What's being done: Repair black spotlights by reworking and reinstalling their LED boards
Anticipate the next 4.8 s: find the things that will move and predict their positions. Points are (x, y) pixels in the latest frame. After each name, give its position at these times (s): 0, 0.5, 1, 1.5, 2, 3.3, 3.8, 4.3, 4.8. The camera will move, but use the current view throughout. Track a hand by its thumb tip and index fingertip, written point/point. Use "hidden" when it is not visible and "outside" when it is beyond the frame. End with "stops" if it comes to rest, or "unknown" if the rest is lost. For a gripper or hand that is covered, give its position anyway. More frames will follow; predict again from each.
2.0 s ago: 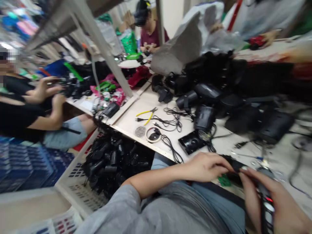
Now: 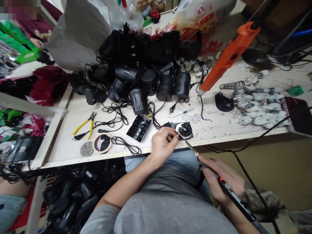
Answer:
black soldering iron: (220, 181) (210, 173) (208, 173) (205, 172) (209, 176) (209, 180) (206, 176) (205, 176) (209, 181)
right hand: (205, 165)/(197, 158) (195, 159)/(190, 151) (194, 159)/(189, 151) (193, 158)/(188, 152) (194, 160)/(189, 153) (196, 164)/(190, 159) (193, 160)/(188, 156) (192, 160)/(187, 155) (196, 164)/(190, 158)

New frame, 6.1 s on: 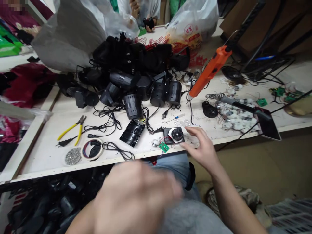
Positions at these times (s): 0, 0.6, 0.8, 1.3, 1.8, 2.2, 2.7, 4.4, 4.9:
orange electric screwdriver: (210, 72) (210, 72) (210, 72) (210, 72) (210, 72) (210, 72) (210, 72) (242, 101) (235, 119)
left hand: (162, 177)/(176, 173) (168, 139)/(170, 141) (171, 140)/(173, 142) (174, 141)/(175, 143) (154, 146)/(155, 147) (156, 146)/(159, 140) (157, 144)/(158, 135) (183, 145)/(177, 131) (181, 143)/(177, 132)
right hand: (183, 139)/(187, 128) (177, 138)/(180, 124) (179, 139)/(181, 124) (181, 139)/(181, 126) (181, 140)/(179, 128) (180, 140)/(179, 128) (180, 140)/(178, 129) outside/(241, 85) (300, 137)/(225, 104)

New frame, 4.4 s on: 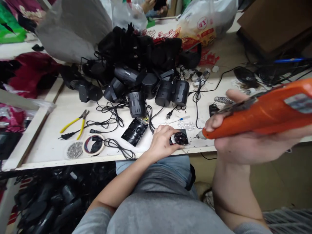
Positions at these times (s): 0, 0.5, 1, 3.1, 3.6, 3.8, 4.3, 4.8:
orange electric screwdriver: (266, 114) (254, 133) (245, 139) hidden (255, 129) (273, 131) (269, 128) (263, 127)
round black lens holder: (180, 138) (181, 138) (179, 138) (98, 147) (97, 142) stops
small white and silver motor: hidden hidden hidden (158, 142) (158, 142) (158, 142) (167, 140) (176, 137)
left hand: (185, 148)/(180, 133) (183, 146)/(180, 134) (181, 145)/(180, 134) (101, 149)/(90, 147) (189, 141)/(187, 135) (197, 138)/(194, 137) (184, 146)/(182, 134) (179, 148)/(177, 134)
right hand: outside/(267, 94) outside/(243, 114) (276, 162)/(210, 128) unknown

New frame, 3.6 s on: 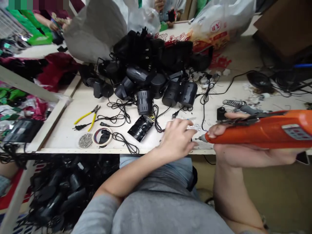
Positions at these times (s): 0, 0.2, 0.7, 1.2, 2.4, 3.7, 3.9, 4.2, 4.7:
orange electric screwdriver: (261, 131) (294, 132) (301, 128) (289, 124) (242, 126) (257, 124) (251, 125) (242, 122) hidden
small green circuit board: hidden hidden hidden (172, 150) (173, 159) stops
small white and silver motor: (162, 140) (162, 140) (171, 139) (181, 137) (178, 136) (181, 137) stops
left hand: (193, 141)/(191, 135) (202, 140)/(198, 139) (187, 146)/(186, 134) (182, 147)/(181, 133) (180, 143)/(176, 133) (182, 143)/(181, 133) (182, 143)/(181, 133) (182, 144)/(181, 133) (183, 140)/(183, 137)
right hand: (294, 143)/(240, 115) outside/(249, 116) (307, 141)/(245, 118) (303, 137)/(248, 118) (256, 139)/(212, 121) (281, 151)/(221, 118) (277, 149)/(220, 119) (265, 145)/(220, 120) outside/(224, 121)

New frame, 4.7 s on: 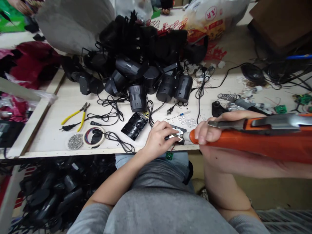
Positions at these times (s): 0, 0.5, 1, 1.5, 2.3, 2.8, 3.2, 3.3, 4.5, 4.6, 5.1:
orange electric screwdriver: (258, 138) (216, 115) (221, 114) (227, 93) (234, 68) stops
small white and silver motor: (177, 133) (173, 133) (171, 132) hidden hidden (155, 140) (154, 139) (153, 139) (178, 131) (187, 129) (181, 131)
left hand: (179, 137)/(178, 133) (173, 136)/(170, 138) (172, 134)/(172, 134) (181, 137)/(178, 137) (170, 131)/(169, 132) (153, 116)/(150, 120) (153, 143)/(149, 146) (150, 138)/(147, 142) (160, 134)/(157, 137) (170, 139)/(167, 141) (176, 145)/(175, 146)
right hand: outside/(223, 119) (232, 126)/(187, 110) (250, 121)/(193, 107) unknown

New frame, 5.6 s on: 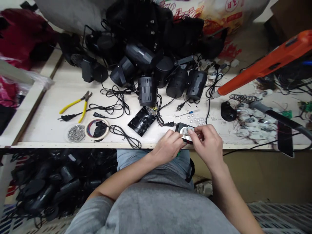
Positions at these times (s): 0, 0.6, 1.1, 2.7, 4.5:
orange electric screwdriver: (266, 64) (266, 64) (266, 64) outside hidden
left hand: (184, 144)/(181, 146) (183, 144)/(180, 146) (187, 140)/(185, 138) (194, 134)/(192, 133) (193, 135)/(191, 133)
right hand: (189, 130)/(192, 134) (187, 132)/(185, 126) (243, 95)/(291, 75) (302, 140)/(251, 130) unknown

